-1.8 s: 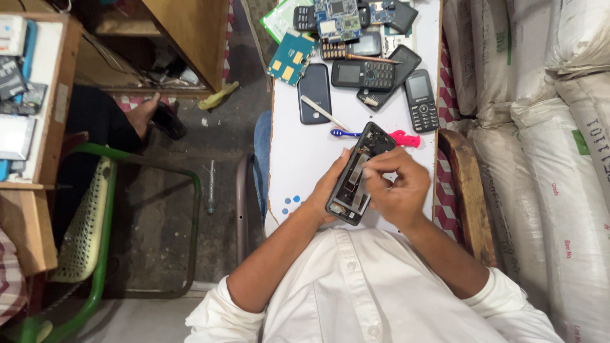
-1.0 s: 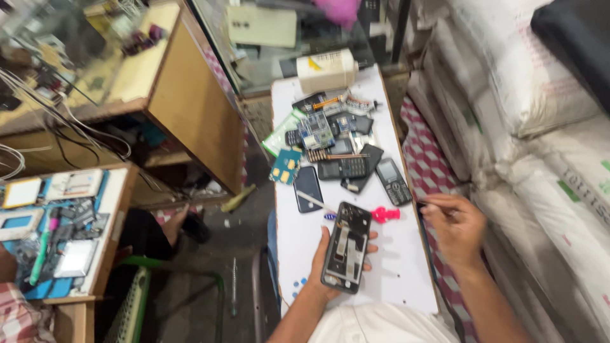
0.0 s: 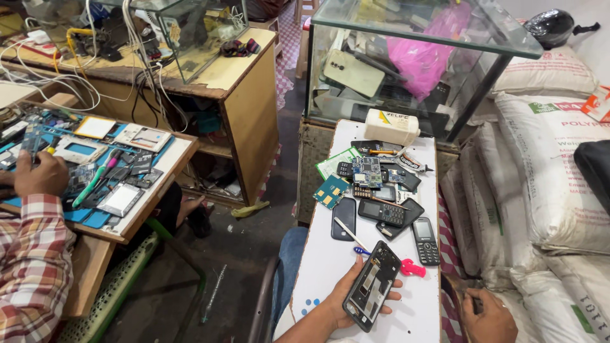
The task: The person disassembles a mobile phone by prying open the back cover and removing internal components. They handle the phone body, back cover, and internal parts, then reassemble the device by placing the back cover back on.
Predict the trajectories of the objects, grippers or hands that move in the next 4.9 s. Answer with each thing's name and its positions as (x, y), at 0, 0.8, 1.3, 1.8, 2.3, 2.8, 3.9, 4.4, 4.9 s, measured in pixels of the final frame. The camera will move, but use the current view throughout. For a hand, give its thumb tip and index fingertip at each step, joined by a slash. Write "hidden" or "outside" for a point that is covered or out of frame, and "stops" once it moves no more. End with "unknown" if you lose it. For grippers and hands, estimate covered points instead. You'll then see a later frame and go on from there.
opened black smartphone frame: (372, 286) (366, 289) (369, 289) (370, 291) (375, 276) (376, 284) (382, 292) (381, 294) (386, 290)
small thin metal blade: hidden hidden hidden hidden (423, 291) (404, 290) hidden hidden hidden
left hand: (352, 256)/(388, 267) (353, 257)/(389, 268) (358, 259)/(392, 270) (359, 265)/(394, 269) (355, 248)/(392, 249) (352, 253)/(392, 253) stops
right hand: (465, 297)/(470, 291) (460, 293)/(461, 289) (464, 313)/(468, 303) (473, 304)/(476, 300) (428, 294)/(429, 289) (410, 297)/(411, 291) (395, 278)/(398, 272) (373, 270)/(380, 268) (388, 265)/(395, 268)

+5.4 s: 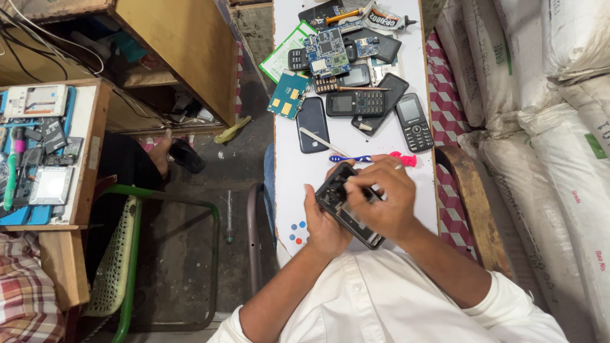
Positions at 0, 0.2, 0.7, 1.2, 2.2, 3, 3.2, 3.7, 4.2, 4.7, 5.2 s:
opened black smartphone frame: (352, 206) (338, 198) (339, 192) (344, 182) (345, 196) stops
small thin metal blade: hidden hidden hidden hidden (378, 207) (369, 217) stops
left hand: (301, 182)/(347, 161) (280, 183)/(324, 158) (282, 180)/(314, 164) (320, 185)/(325, 171) (316, 186)/(328, 176) (329, 194)/(326, 173) (331, 195)/(327, 174) (334, 196)/(326, 173) (334, 191)/(327, 172) (329, 188)/(326, 176) (328, 188)/(327, 178)
right hand: (352, 182)/(360, 181) (377, 176)/(380, 174) (380, 188)/(382, 185) (388, 187)/(390, 184) (382, 209)/(382, 205) (374, 220)/(378, 217) stops

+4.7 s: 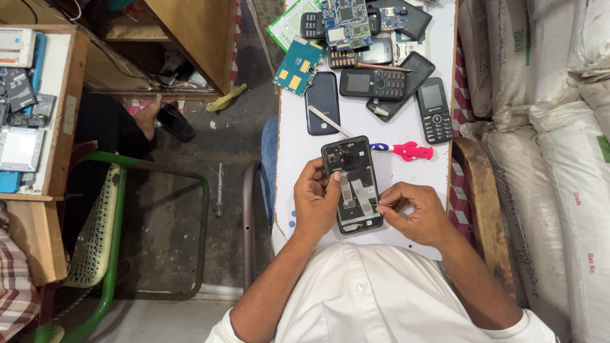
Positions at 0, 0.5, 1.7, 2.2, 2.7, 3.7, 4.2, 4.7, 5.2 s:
opened black smartphone frame: (352, 185) (351, 186) (351, 185) (347, 193) (345, 194) (351, 190) (351, 188) (359, 171) (331, 184)
left hand: (338, 173)/(336, 161) (337, 174)/(337, 162) (339, 166)/(334, 160) (342, 164)/(335, 159) (339, 165)/(334, 161) (350, 172)/(333, 147) (353, 181)/(320, 138) (356, 187)/(311, 136) (276, 166)/(337, 139)
right hand: (380, 209)/(384, 206) (379, 210)/(383, 206) (380, 208)/(384, 204) (377, 211)/(380, 207) (376, 210)/(379, 208) (382, 206)/(389, 206) (382, 201)/(386, 198) (391, 197)/(402, 201) (374, 224)/(380, 220)

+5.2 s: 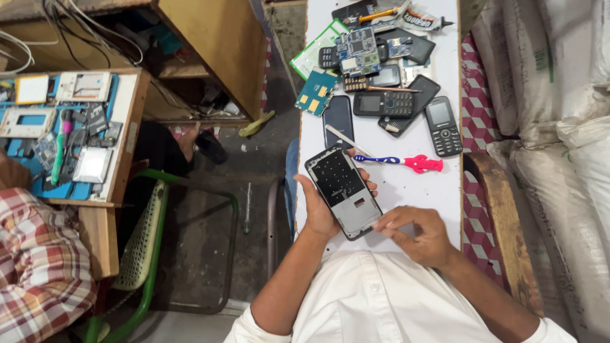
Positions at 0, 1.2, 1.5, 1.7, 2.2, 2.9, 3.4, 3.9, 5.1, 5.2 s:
silver metal tweezers: (345, 139) (345, 139) (345, 139) (345, 139) (345, 139) (345, 139) (347, 138) (349, 102) stops
small thin metal blade: hidden (382, 206) (381, 203) (379, 205) (378, 208) hidden hidden (378, 143) stops
left hand: (294, 176)/(350, 152) (298, 167)/(354, 156) stops
right hand: (387, 231)/(391, 227) (385, 206)/(388, 201) (385, 206)/(386, 200) (385, 207)/(385, 201) (383, 209)/(383, 203) (390, 148)/(389, 145) (355, 149)/(367, 146) (347, 110)/(358, 111) (350, 127)/(368, 130) (359, 152)/(374, 151)

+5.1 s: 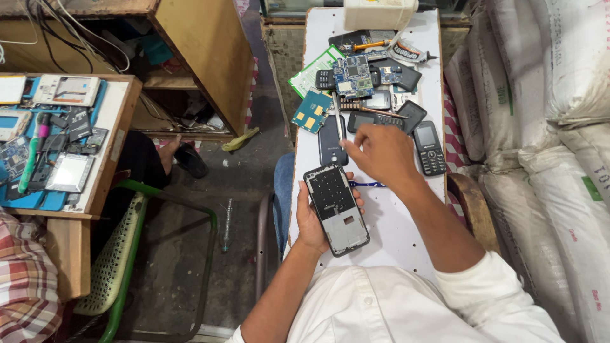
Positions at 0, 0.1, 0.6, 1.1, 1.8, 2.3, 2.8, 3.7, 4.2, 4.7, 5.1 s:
opened black smartphone frame: (336, 210) (337, 210) (342, 206) (368, 188) (367, 193) (362, 197) (344, 192) (349, 193) (351, 193) (360, 198) (360, 199)
left hand: (297, 180)/(349, 174) (296, 182)/(349, 173) (308, 195)/(343, 172) (348, 191)/(351, 176) (352, 196)/(355, 181) (360, 217)/(355, 176) (350, 201)/(323, 165) (363, 204)/(320, 165) (365, 205)/(322, 164) (377, 217)/(330, 165) (374, 222)/(339, 169)
right hand: (344, 145)/(360, 149) (352, 169)/(366, 170) (362, 245)/(364, 225) (388, 211)/(394, 191) (396, 199)/(393, 187) (387, 202)/(380, 195) (385, 238)/(374, 210) (384, 230)/(379, 215) (383, 232)/(378, 213) (383, 214)/(381, 185) (373, 204)/(369, 172)

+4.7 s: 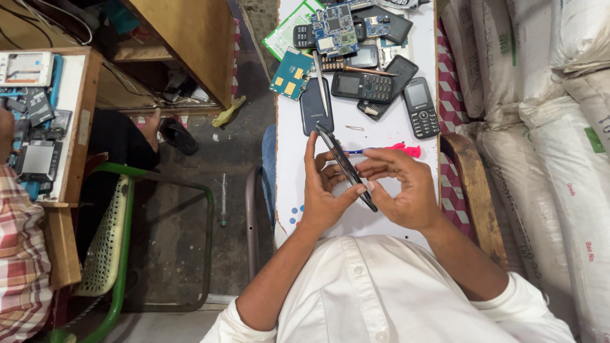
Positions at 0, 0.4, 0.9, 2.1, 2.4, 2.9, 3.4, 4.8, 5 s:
opened black smartphone frame: (346, 168) (346, 169) (346, 172) (363, 177) (365, 177) (369, 179) (376, 171) (332, 170) (332, 172)
left hand: (365, 187)/(313, 134) (363, 192)/(324, 138) (368, 196)/(324, 142) (379, 202)/(341, 143) (378, 199)/(345, 145) (379, 199)/(353, 145) (364, 187)/(372, 150) (342, 172)/(290, 144) (341, 172)/(292, 146)
right hand: (371, 184)/(368, 153) (359, 174)/(353, 140) (364, 175)/(354, 147) (399, 166)/(388, 151) (404, 170)/(387, 156) (405, 176)/(392, 165) (401, 170)/(400, 154) (376, 196)/(369, 180) (377, 196)/(367, 182)

